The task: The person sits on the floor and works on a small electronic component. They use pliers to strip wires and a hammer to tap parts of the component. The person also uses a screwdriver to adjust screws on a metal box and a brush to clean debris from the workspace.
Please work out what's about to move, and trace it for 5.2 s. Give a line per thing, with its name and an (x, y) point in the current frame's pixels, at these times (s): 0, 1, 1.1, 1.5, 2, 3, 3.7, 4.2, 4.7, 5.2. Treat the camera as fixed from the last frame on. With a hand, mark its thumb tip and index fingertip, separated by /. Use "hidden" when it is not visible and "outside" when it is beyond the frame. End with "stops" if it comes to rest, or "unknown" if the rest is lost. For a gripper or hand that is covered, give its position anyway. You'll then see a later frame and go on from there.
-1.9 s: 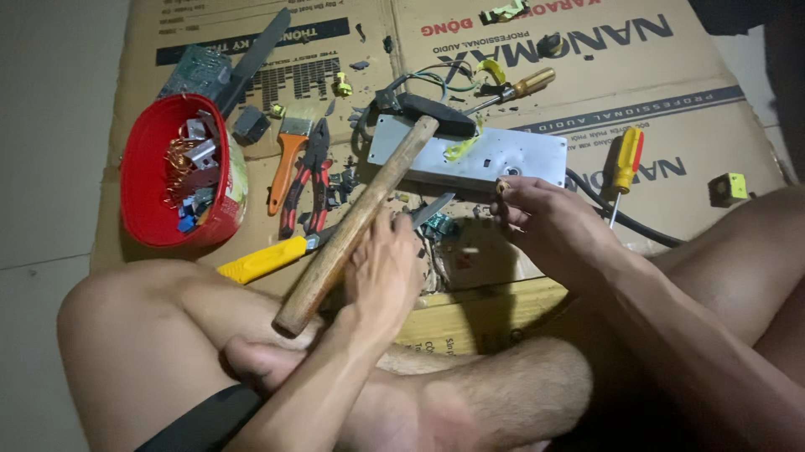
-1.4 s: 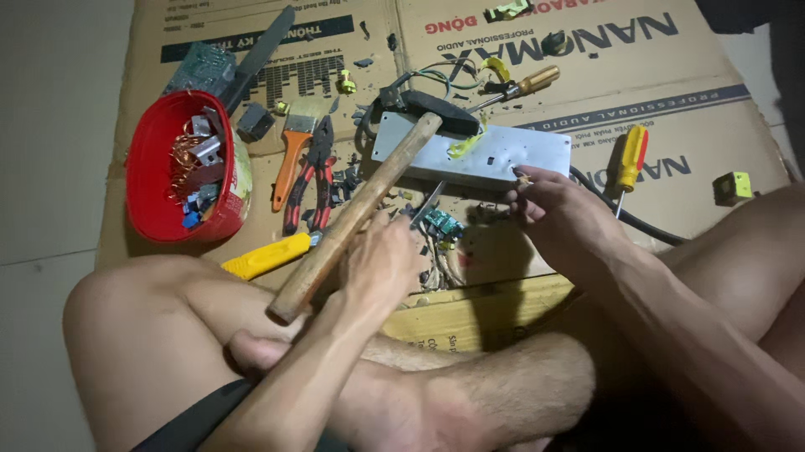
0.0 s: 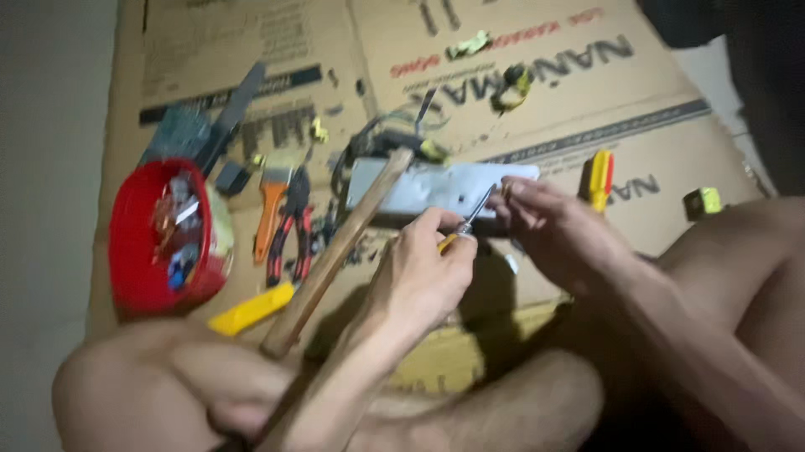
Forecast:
small copper coil component: (506, 190) (506, 194) (506, 194) (507, 194) (506, 195) (503, 188) (497, 200) (498, 201) (493, 202) (487, 207)
amber-handled screwdriver: (460, 231) (477, 229) (476, 229) (477, 227) (476, 228) (454, 243) (439, 267) (444, 260) (446, 277) (436, 294)
left hand: (460, 238)/(460, 232) (473, 242)/(480, 248) (476, 244)/(483, 248) (470, 237)/(475, 243) (469, 237)/(474, 243) (453, 229)/(467, 228) (433, 254)/(453, 263) (444, 250)/(454, 251) (438, 291)/(441, 292) (481, 229)/(476, 212)
right hand: (507, 187)/(502, 179) (510, 194)/(497, 188) (514, 191)/(497, 185) (517, 188)/(502, 184) (515, 189)/(500, 183) (505, 194)/(497, 184) (499, 210)/(504, 183) (492, 211)/(504, 180) (492, 210)/(497, 184) (493, 203)/(495, 198)

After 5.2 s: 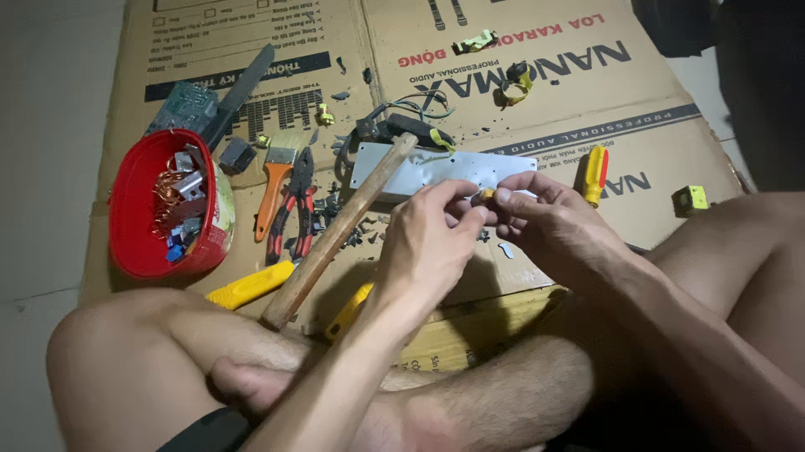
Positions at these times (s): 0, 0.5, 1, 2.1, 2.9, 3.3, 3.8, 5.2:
small copper coil component: (487, 195) (385, 202) hidden hidden hidden hidden hidden hidden
amber-handled screwdriver: (434, 284) (424, 301) (424, 301) (424, 301) (424, 299) (434, 313) stops
yellow-handled knife: (352, 309) (352, 309) (352, 309) (352, 309) (338, 249) (334, 247) (331, 246) (340, 253)
wooden-handled hammer: (348, 220) (348, 220) (348, 220) (271, 182) (270, 202) stops
silver metal box with wires: (444, 173) (444, 173) (444, 173) (532, 139) (536, 148) stops
small green circuit board: (418, 244) (418, 244) (418, 244) (418, 244) (418, 244) (418, 244) (428, 209) (167, 195)
left hand: (480, 217)/(476, 199) (395, 217)/(390, 211) (276, 211)/(275, 211) (277, 214)/(270, 191) (356, 266)/(339, 265) (393, 258)/(396, 243) (400, 230)/(385, 213) (335, 272)/(334, 247)
right hand: (494, 191)/(495, 185) (456, 253)/(471, 252) (469, 256)/(470, 251) (525, 178)/(558, 133) (450, 268)/(467, 245) (456, 253)/(439, 240) (440, 218)/(424, 223) (462, 298)/(439, 273)

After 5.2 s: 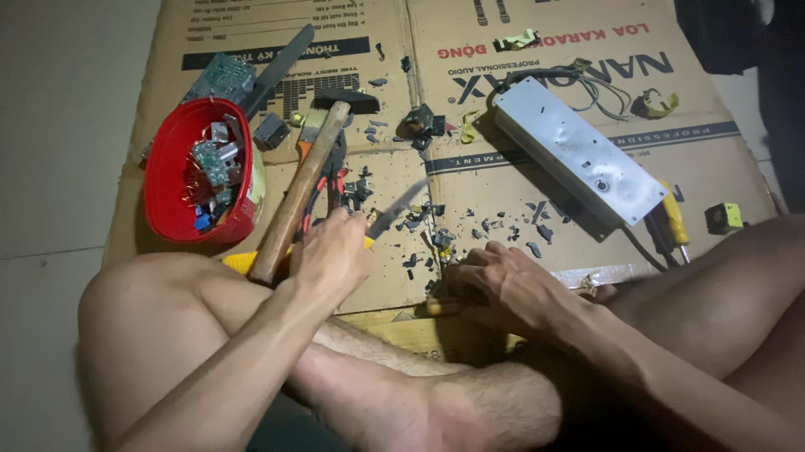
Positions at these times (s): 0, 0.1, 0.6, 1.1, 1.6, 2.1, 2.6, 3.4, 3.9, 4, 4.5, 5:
wooden-handled hammer: (306, 180) (306, 180) (290, 168) (282, 150) (288, 143) stops
orange-handled paintbrush: (304, 147) (304, 147) (304, 147) (304, 144) (308, 148) (307, 155) (303, 150) (444, 146) (545, 188) (564, 223) (556, 190) (436, 109)
black transformer component: (420, 124) (420, 124) (420, 124) (420, 124) (420, 124) (420, 124) (419, 125) (596, 183) (677, 179) (673, 177) (688, 184) (648, 180)
left hand: (362, 255)/(362, 231) (355, 253)/(357, 227) (336, 198)/(311, 183) (342, 177)/(296, 165) (311, 184)/(292, 173) (311, 173)/(294, 165) (312, 170)/(285, 142) (421, 170)/(435, 162) (515, 199)/(536, 204) (538, 225)/(536, 240) (528, 199)/(532, 204) (418, 121)/(421, 123)
right hand: (485, 294)/(463, 267) (477, 311)/(468, 278) (455, 279)/(461, 272) (459, 276)/(459, 272) (448, 249)/(423, 222) (424, 203)/(430, 192) (435, 136)/(430, 117) (604, 175)/(576, 195) (688, 180)/(672, 176) (678, 178)/(674, 172) (700, 180)/(669, 179) (655, 175)/(631, 182)

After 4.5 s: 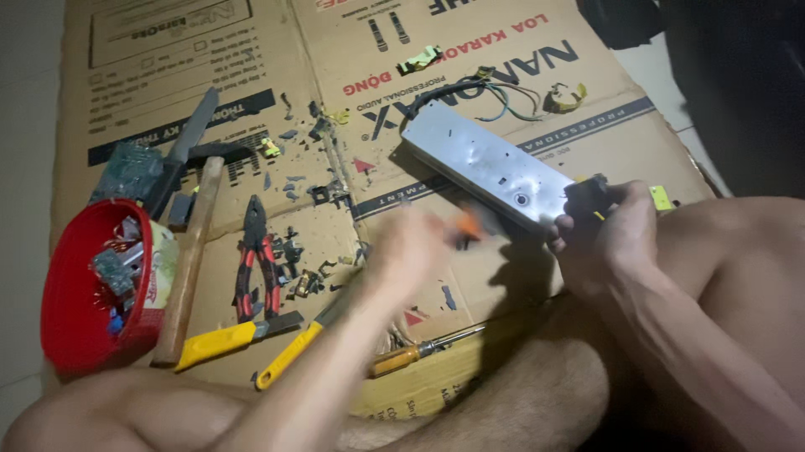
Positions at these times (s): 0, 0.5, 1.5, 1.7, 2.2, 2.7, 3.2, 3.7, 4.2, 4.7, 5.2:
orange-handled paintbrush: (467, 226) (322, 176) (280, 204) (343, 286) (343, 188) (372, 167) (296, 186) (302, 153) (297, 115) (294, 314) (292, 267)
black transformer component: (587, 201) (546, 205) (523, 209) (520, 208) (522, 208) (529, 204) (519, 202) (517, 205) (525, 214) (508, 209) (515, 210)
left hand: (444, 239)/(453, 240) (306, 193)/(314, 190) (252, 224)/(260, 206) (316, 290)/(329, 276) (323, 193)/(338, 190) (358, 178)/(354, 166) (269, 204)/(281, 190) (281, 172)/(286, 161) (282, 123)/(278, 110) (256, 310)/(265, 316) (252, 266)/(263, 255)
right hand: (605, 187)/(578, 189) (558, 192)/(541, 200) (539, 206)/(533, 194) (539, 204)/(535, 194) (538, 197)/(529, 202) (543, 192)/(535, 203) (533, 192)/(523, 205) (529, 192)/(521, 205) (534, 204)/(530, 219) (521, 201)/(508, 192) (528, 198)/(513, 200)

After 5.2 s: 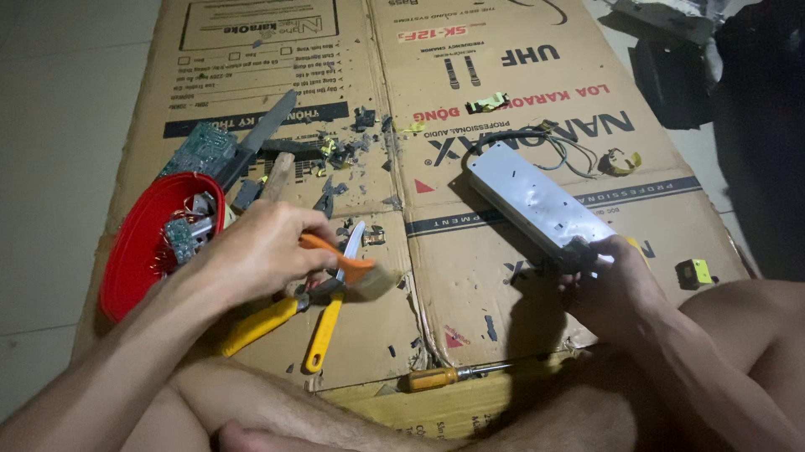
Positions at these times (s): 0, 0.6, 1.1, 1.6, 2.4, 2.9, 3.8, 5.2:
yellow-handled knife: (336, 296) (349, 301) (408, 357) (408, 357) (408, 357) (408, 359) (354, 318) (356, 324)
silver metal box with wires: (543, 205) (543, 205) (543, 205) (543, 205) (543, 205) (543, 216) (448, 255) (449, 270)
orange-handled paintbrush: (355, 269) (330, 266) (325, 218) (341, 187) (377, 192) (287, 214) stops
black transformer component: (577, 256) (576, 255) (578, 254) (579, 256) (572, 259) (595, 181) (468, 220) (456, 240)
yellow and red screwdriver: (635, 247) (635, 247) (635, 247) (635, 247) (635, 247) (635, 247) (635, 247) (555, 213)
left hand: (330, 260)/(338, 251) (304, 271)/(307, 261) (300, 227)/(307, 211) (328, 203)/(327, 183) (356, 201)/(356, 196) (408, 365)/(386, 329) (358, 331)/(347, 322) (399, 381)/(393, 362)
right hand: (585, 248)/(566, 247) (582, 249)/(567, 241) (586, 254)/(575, 244) (587, 255)/(576, 246) (581, 248)/(570, 256) (566, 185)/(577, 177) (469, 234)/(466, 207) (562, 219)/(572, 217)

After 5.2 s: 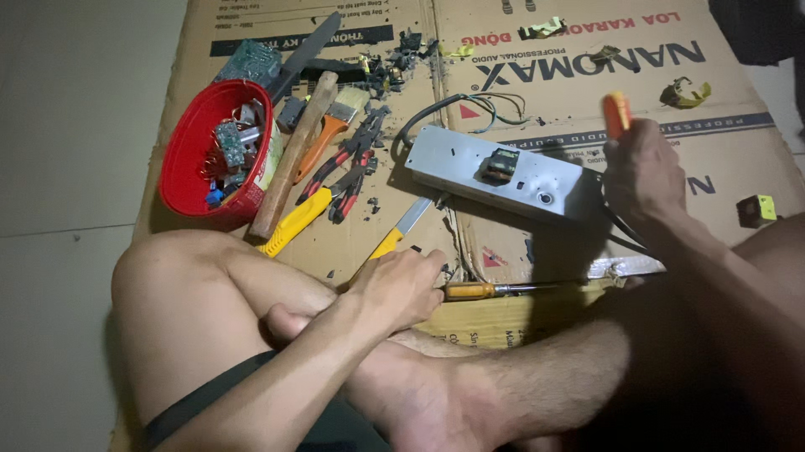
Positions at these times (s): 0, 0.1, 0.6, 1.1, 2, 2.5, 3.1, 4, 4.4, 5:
amber-handled screwdriver: (492, 290) (492, 290) (495, 287) (486, 291) (453, 236) (456, 235) (465, 224) (466, 225) (467, 224) (463, 231)
black transformer component: (501, 166) (501, 166) (506, 164) (512, 166) (522, 169) (517, 170) (514, 176) stops
yellow and red screwdriver: (618, 123) (599, 126) (595, 150) stops
left hand: (437, 289)/(431, 273) (414, 275)/(433, 279) (486, 295)/(473, 282) (485, 298)/(466, 290) (449, 244)/(447, 271) (445, 240)/(447, 262) (462, 228)/(466, 246) (467, 230)/(465, 246) (464, 232)/(462, 246) (458, 233)/(459, 257)
right hand: (621, 138)/(632, 137) (607, 140)/(611, 155) (501, 182)/(513, 144) (470, 211)/(483, 175) (526, 157)/(536, 153) (519, 192)/(534, 154) (529, 184)/(529, 157) (514, 194)/(526, 143) (518, 187)/(519, 157) (516, 183)/(517, 153)

